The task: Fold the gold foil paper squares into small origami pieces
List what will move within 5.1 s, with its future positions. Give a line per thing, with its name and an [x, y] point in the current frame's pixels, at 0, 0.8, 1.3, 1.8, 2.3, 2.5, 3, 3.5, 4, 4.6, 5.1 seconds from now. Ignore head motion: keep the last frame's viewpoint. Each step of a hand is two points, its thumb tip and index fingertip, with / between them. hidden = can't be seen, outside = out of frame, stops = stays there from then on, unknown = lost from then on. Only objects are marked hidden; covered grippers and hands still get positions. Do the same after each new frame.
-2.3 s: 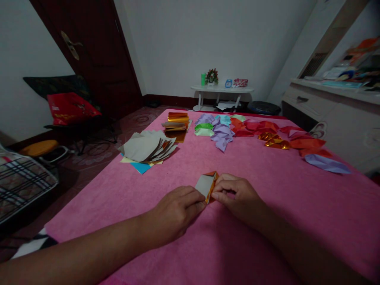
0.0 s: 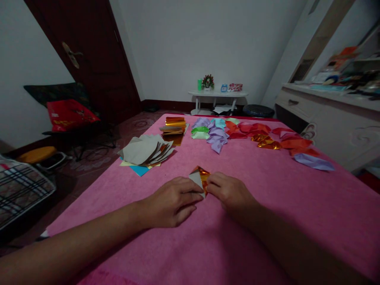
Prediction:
gold foil origami piece: [200, 180] [202, 180] [203, 180] [203, 180] [204, 180] [204, 180] [204, 179] [203, 180] [202, 181] [208, 177] [215, 179]
left hand: [195, 208]/[208, 200] [200, 193]/[202, 195] [200, 189]/[200, 191] [201, 187]/[200, 189] [203, 185]/[205, 186] [202, 186]/[205, 186] [200, 185]/[202, 187] [204, 185]/[206, 167] [204, 185]/[208, 177] [193, 184]/[206, 182] [212, 204]/[217, 189]
right hand: [209, 190]/[205, 193] [208, 194]/[206, 191] [207, 193]/[206, 192] [206, 193]/[206, 192] [208, 193]/[207, 193] [212, 191]/[209, 198] [208, 192]/[206, 191] [208, 194]/[205, 197] [204, 196]/[203, 190] [221, 188]/[220, 189] [230, 187]/[227, 181]

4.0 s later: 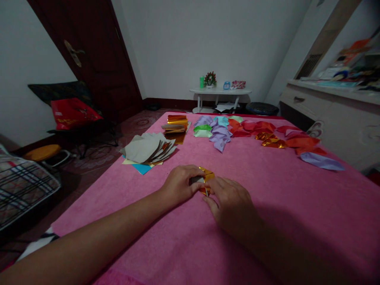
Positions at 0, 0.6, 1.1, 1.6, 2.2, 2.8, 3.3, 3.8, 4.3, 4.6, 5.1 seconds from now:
gold foil origami piece: [205, 180] [211, 176] [218, 178] [217, 177] [216, 175] [219, 176] [219, 176] [218, 174] stops
left hand: [208, 184]/[211, 176] [196, 183]/[209, 181] [215, 204]/[221, 188] [217, 202]/[222, 183] [221, 203]/[224, 183] [219, 185]/[221, 187] [220, 184]/[222, 184] [219, 186]/[224, 187] [204, 176]/[213, 174] [201, 182]/[211, 179] [206, 177]/[211, 179]
right hand: [207, 196]/[206, 189] [225, 187]/[223, 189] [233, 186]/[230, 181] [231, 183]/[226, 184] [233, 180]/[224, 178] [233, 182]/[223, 179] [232, 183]/[222, 179] [229, 182]/[224, 180] [226, 181]/[225, 189] [227, 186]/[224, 190] [229, 186]/[222, 186]

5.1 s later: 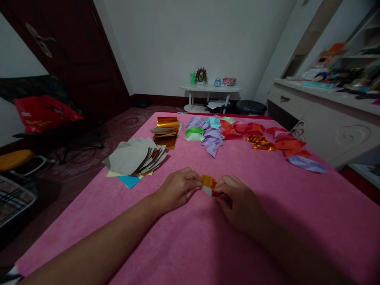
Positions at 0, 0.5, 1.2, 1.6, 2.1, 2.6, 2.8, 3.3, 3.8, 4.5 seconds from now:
gold foil origami piece: [208, 184] [206, 185] [202, 184] [202, 184] [204, 181] [203, 188] [201, 186] [208, 178] [202, 178] [201, 177]
left hand: [199, 189]/[205, 189] [198, 187]/[197, 192] [196, 184]/[189, 185] [199, 188]/[193, 185] [197, 181]/[194, 183] [204, 182]/[200, 195] [200, 178]/[197, 192] [209, 194]/[210, 171] [196, 174]/[197, 181] [197, 173]/[198, 169]
right hand: [222, 197]/[216, 198] [217, 185]/[218, 193] [214, 183]/[219, 187] [213, 185]/[215, 186] [213, 181]/[217, 193] [208, 182]/[212, 201] [209, 181]/[211, 198] [218, 173]/[214, 170] [213, 179]/[212, 182] [210, 180]/[206, 174]

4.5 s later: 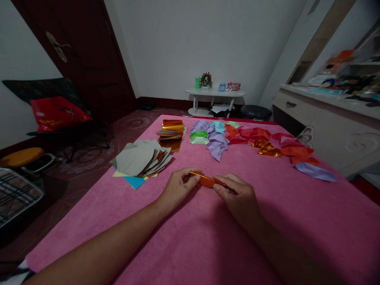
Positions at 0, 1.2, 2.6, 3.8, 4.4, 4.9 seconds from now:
gold foil origami piece: [206, 180] [206, 182] [208, 182] [209, 187] [211, 187] [205, 186]
left hand: [202, 176]/[203, 173] [202, 181]/[203, 173] [200, 183]/[195, 187] [204, 180]/[197, 194] [204, 180]/[197, 195] [200, 173]/[201, 188]
right hand: [215, 184]/[211, 178] [212, 189]/[206, 179] [219, 180]/[219, 184] [217, 182]/[217, 191] [220, 180]/[222, 198] [215, 183]/[217, 200]

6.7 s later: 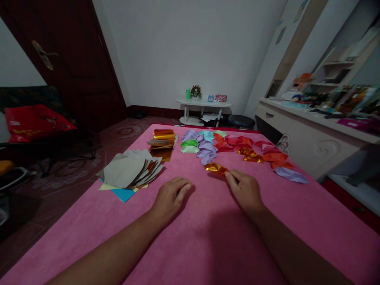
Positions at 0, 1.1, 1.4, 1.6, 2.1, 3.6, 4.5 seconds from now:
gold foil origami piece: [217, 169] [230, 154] stops
gold foil square with grey back: [124, 168] [124, 168] [124, 168] [127, 162] [129, 168] [196, 192] [207, 189]
left hand: [191, 185]/[195, 189] [189, 186]/[193, 189] [156, 166]/[150, 149] [142, 189]/[143, 157] [132, 181]/[140, 177] [189, 209]/[197, 205] [196, 192]/[192, 202]
right hand: [228, 173]/[227, 181] [207, 183]/[202, 183] [201, 188]/[197, 190] [201, 188]/[197, 190] [201, 187]/[197, 190] [217, 199]/[203, 199] [218, 193]/[224, 203]

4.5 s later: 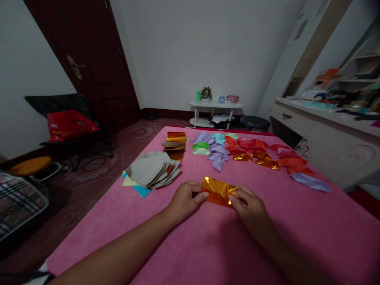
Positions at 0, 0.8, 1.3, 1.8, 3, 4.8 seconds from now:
gold foil square with grey back: [218, 192] [222, 180] [225, 186] [227, 186] [229, 189] [219, 199]
left hand: [208, 193]/[205, 202] [211, 181]/[208, 188] [210, 183]/[210, 190] [209, 183]/[205, 195] [210, 187]/[208, 193] [203, 191]/[205, 189]
right hand: [230, 195]/[236, 205] [231, 181]/[230, 187] [229, 186]/[237, 195] [234, 184]/[234, 192] [234, 183]/[237, 190] [227, 191]/[230, 191]

